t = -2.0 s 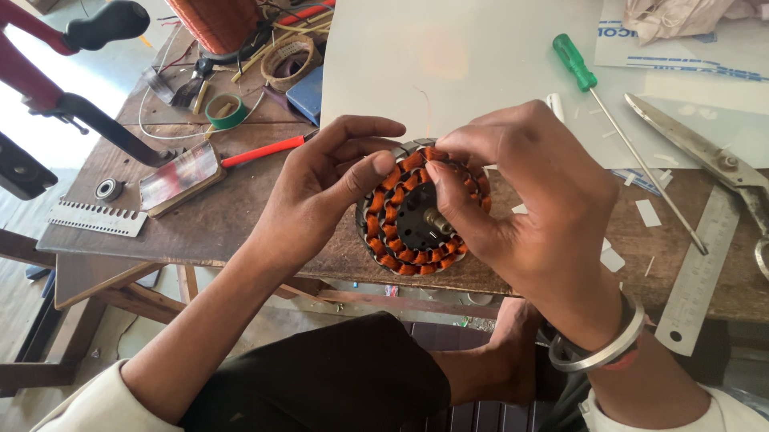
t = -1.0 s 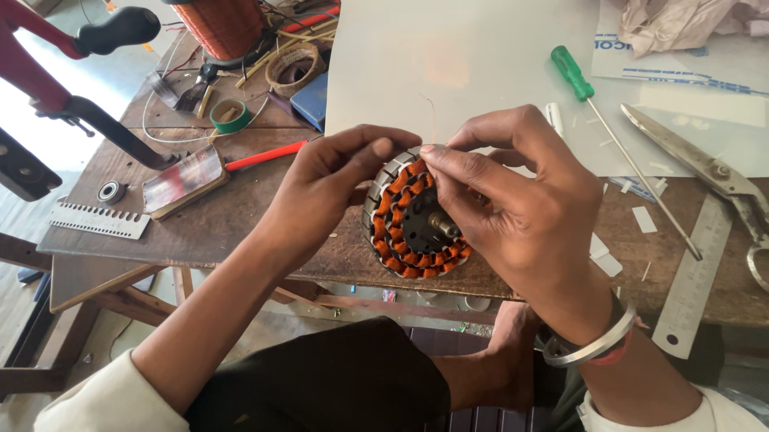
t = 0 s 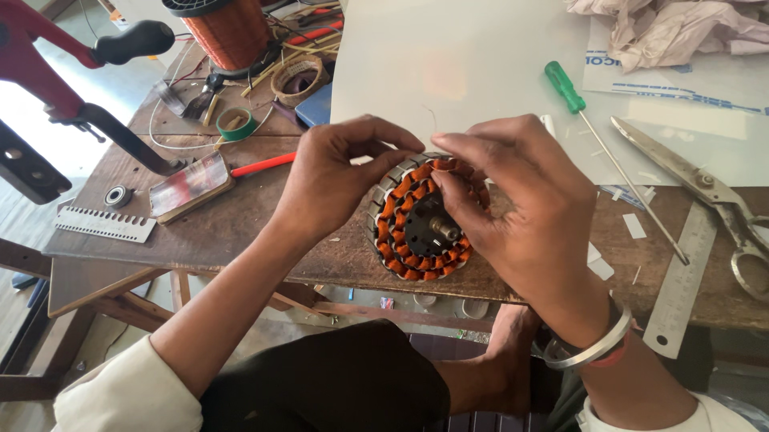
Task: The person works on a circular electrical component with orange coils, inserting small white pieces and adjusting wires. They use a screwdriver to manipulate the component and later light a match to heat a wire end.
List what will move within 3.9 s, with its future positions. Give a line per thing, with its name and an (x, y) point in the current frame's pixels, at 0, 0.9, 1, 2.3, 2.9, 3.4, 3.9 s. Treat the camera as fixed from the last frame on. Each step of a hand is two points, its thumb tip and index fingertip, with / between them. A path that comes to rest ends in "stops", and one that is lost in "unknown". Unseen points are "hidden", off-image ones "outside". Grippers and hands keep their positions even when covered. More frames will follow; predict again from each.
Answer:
round stator with orange coils: (427, 217) (433, 226) (442, 238) (459, 246) stops
small white paper piece: hidden hidden hidden (579, 294) (596, 238) (610, 226) (640, 201)
left hand: (405, 157)/(414, 147) (360, 138)/(351, 131) (371, 148)/(366, 149) (488, 244)/(494, 207) (496, 269)/(506, 230) (508, 261)/(511, 228) (513, 202)/(529, 163)
right hand: (437, 174)/(435, 138) (380, 269)/(433, 171) (387, 281)/(447, 181) (596, 326)/(599, 304) (612, 248)/(608, 232) (634, 222)/(635, 218) (655, 214)/(656, 198)

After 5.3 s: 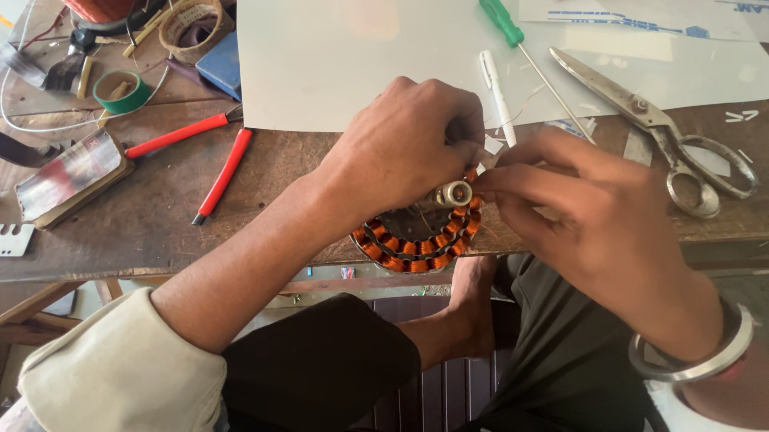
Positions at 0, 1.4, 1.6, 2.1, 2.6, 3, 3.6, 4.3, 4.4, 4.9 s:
round stator with orange coils: (416, 209) (409, 148) stops
small white paper piece: (483, 169) (576, 268) (550, 323) (502, 374) (499, 360) (489, 362) (541, 245) (557, 239) (553, 242) (542, 223)
left hand: (464, 147)/(467, 145) (467, 172)/(462, 94) (523, 377)/(523, 346) (486, 373)/(493, 368) (487, 353)/(493, 347) (478, 350)/(482, 341) (539, 228)/(538, 232) (541, 240)/(552, 226) (537, 240)/(548, 227) (527, 246)/(527, 214)
right hand: (503, 195)/(489, 182) (594, 280)/(594, 247) (572, 331)/(566, 296) (515, 371)/(505, 356) (517, 362)/(507, 343) (504, 360)/(496, 343) (552, 253)/(560, 226) (569, 244)/(572, 216) (576, 246)/(577, 222) (560, 249)/(556, 211)

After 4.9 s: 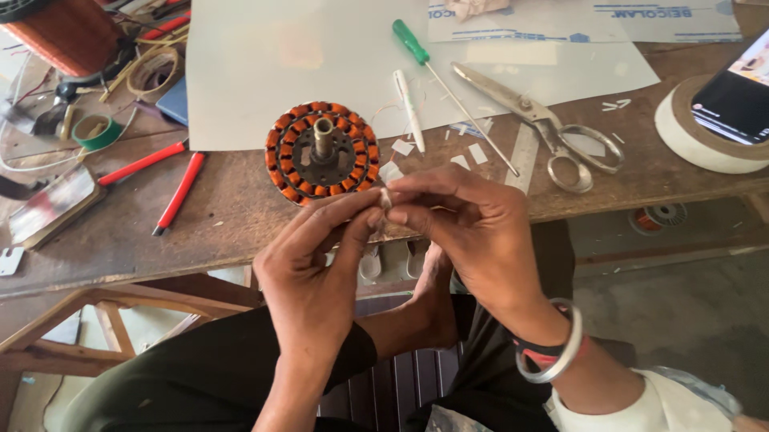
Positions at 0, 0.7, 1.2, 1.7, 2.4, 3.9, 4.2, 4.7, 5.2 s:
round stator with orange coils: (322, 154) (322, 154) (322, 154) (322, 154) (322, 154) (322, 154) (322, 154) (322, 162) (310, 170)
small white paper piece: (384, 199) (388, 224) (376, 231) (376, 238) (368, 231) (371, 232) (378, 231) (401, 191) (422, 154)
left hand: (373, 217)/(369, 193) (375, 225)/(377, 211) (374, 223)/(375, 219) (372, 236)/(373, 226) (363, 229)/(361, 229) (355, 243)/(347, 228) (358, 248)/(350, 218) (330, 142)/(338, 122) (343, 126)/(358, 122)
right hand: (405, 219)/(395, 189) (402, 224)/(391, 204) (390, 235)/(384, 215) (393, 244)/(384, 223) (383, 244)/(375, 223) (394, 236)/(383, 216) (397, 237)/(385, 218) (357, 231)/(348, 213) (370, 264)/(357, 248)

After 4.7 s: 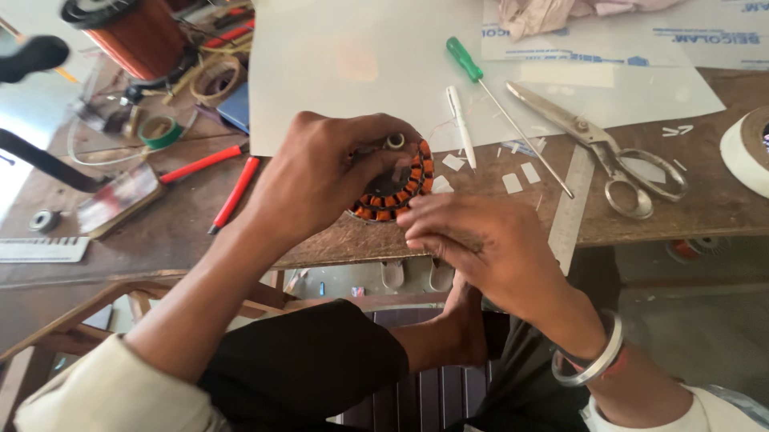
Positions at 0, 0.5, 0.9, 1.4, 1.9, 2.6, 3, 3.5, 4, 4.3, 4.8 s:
round stator with orange coils: (384, 174) (380, 183) (382, 188) (384, 190) (385, 187) (387, 186) (385, 186) (385, 162) stops
small white paper piece: (469, 208) (490, 173) (506, 146) (430, 156) hidden hidden (431, 153) (413, 137) (407, 131) stops
left hand: (405, 157)/(413, 137) (418, 142)/(430, 139) (421, 149)/(439, 140) (425, 137)/(429, 131) (434, 129)/(436, 126) (431, 134)/(433, 130) (428, 137)/(427, 82) (395, 124)/(395, 126) (406, 167)/(398, 102) (403, 161)/(398, 110) (401, 155)/(398, 112)
right hand: (420, 244)/(413, 226) (430, 279)/(419, 262) (504, 153)/(492, 138) (445, 167)/(427, 153) (450, 180)/(447, 169) (455, 185)/(440, 169) (431, 175)/(429, 145) (414, 152)/(408, 127) (410, 146)/(405, 113) (413, 148)/(410, 116) (408, 148)/(406, 119)

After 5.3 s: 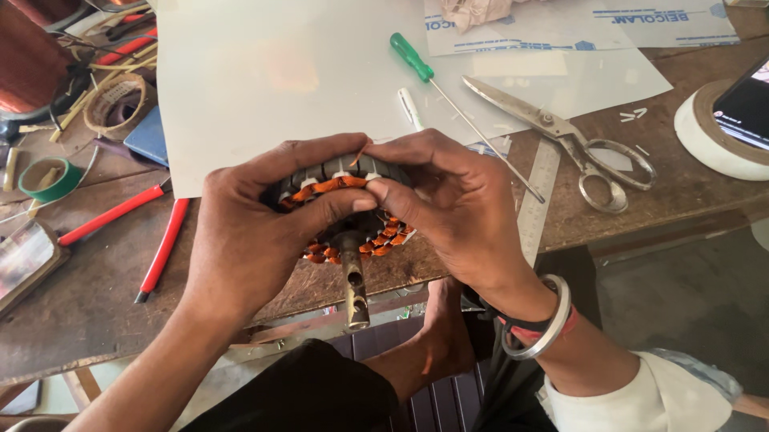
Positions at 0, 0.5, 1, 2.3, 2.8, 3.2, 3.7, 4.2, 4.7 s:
round stator with orange coils: (345, 204) (341, 213) (348, 248) (328, 210) (337, 237) (339, 243) (353, 230) stops
green-handled screwdriver: (461, 113) (461, 113) (461, 113) (461, 113) (461, 113) (461, 113) (461, 113) (477, 85) (575, 138)
small white paper piece: (374, 176) (378, 194) hidden hidden hidden hidden hidden hidden hidden
left hand: (368, 200)/(358, 144) (364, 219)/(361, 154) (378, 288)/(335, 201) (308, 174)/(297, 142) (315, 141)/(338, 177) (320, 170)/(305, 160) (346, 180)/(315, 166) (345, 195)/(348, 168) (345, 185)/(347, 173)
right hand: (381, 190)/(376, 150) (385, 205)/(379, 162) (397, 258)/(405, 178) (403, 195)/(368, 142) (376, 253)/(359, 169) (394, 215)/(380, 206) (514, 179)/(505, 157) (523, 139)/(519, 133) (491, 230)/(482, 216)

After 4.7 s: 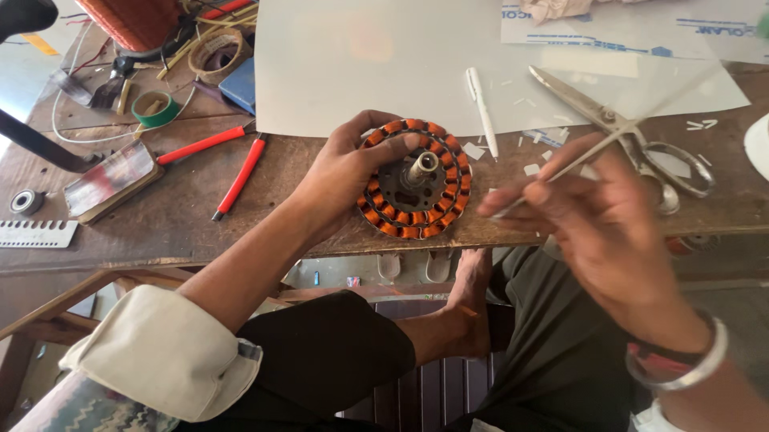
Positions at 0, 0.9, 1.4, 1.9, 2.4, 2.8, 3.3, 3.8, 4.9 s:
green-handled screwdriver: (637, 122) (618, 170) (619, 264) (621, 170) (634, 268) (611, 168) (623, 175) (623, 202) (604, 195)
left hand: (414, 137)/(414, 132) (413, 137)/(414, 139) (409, 136)/(413, 128) (401, 141)/(411, 124) (398, 140)/(406, 114) (402, 152)/(393, 116) (400, 152)/(394, 120) (395, 147)/(406, 120) (387, 138)/(394, 120)
right hand: (542, 190)/(536, 177) (483, 209)/(479, 211) (454, 236)/(458, 237) (472, 215)/(472, 217) (453, 242)/(459, 241) (452, 218)/(453, 220) (465, 218)/(468, 221) (468, 222)/(462, 220) (455, 217)/(455, 218)

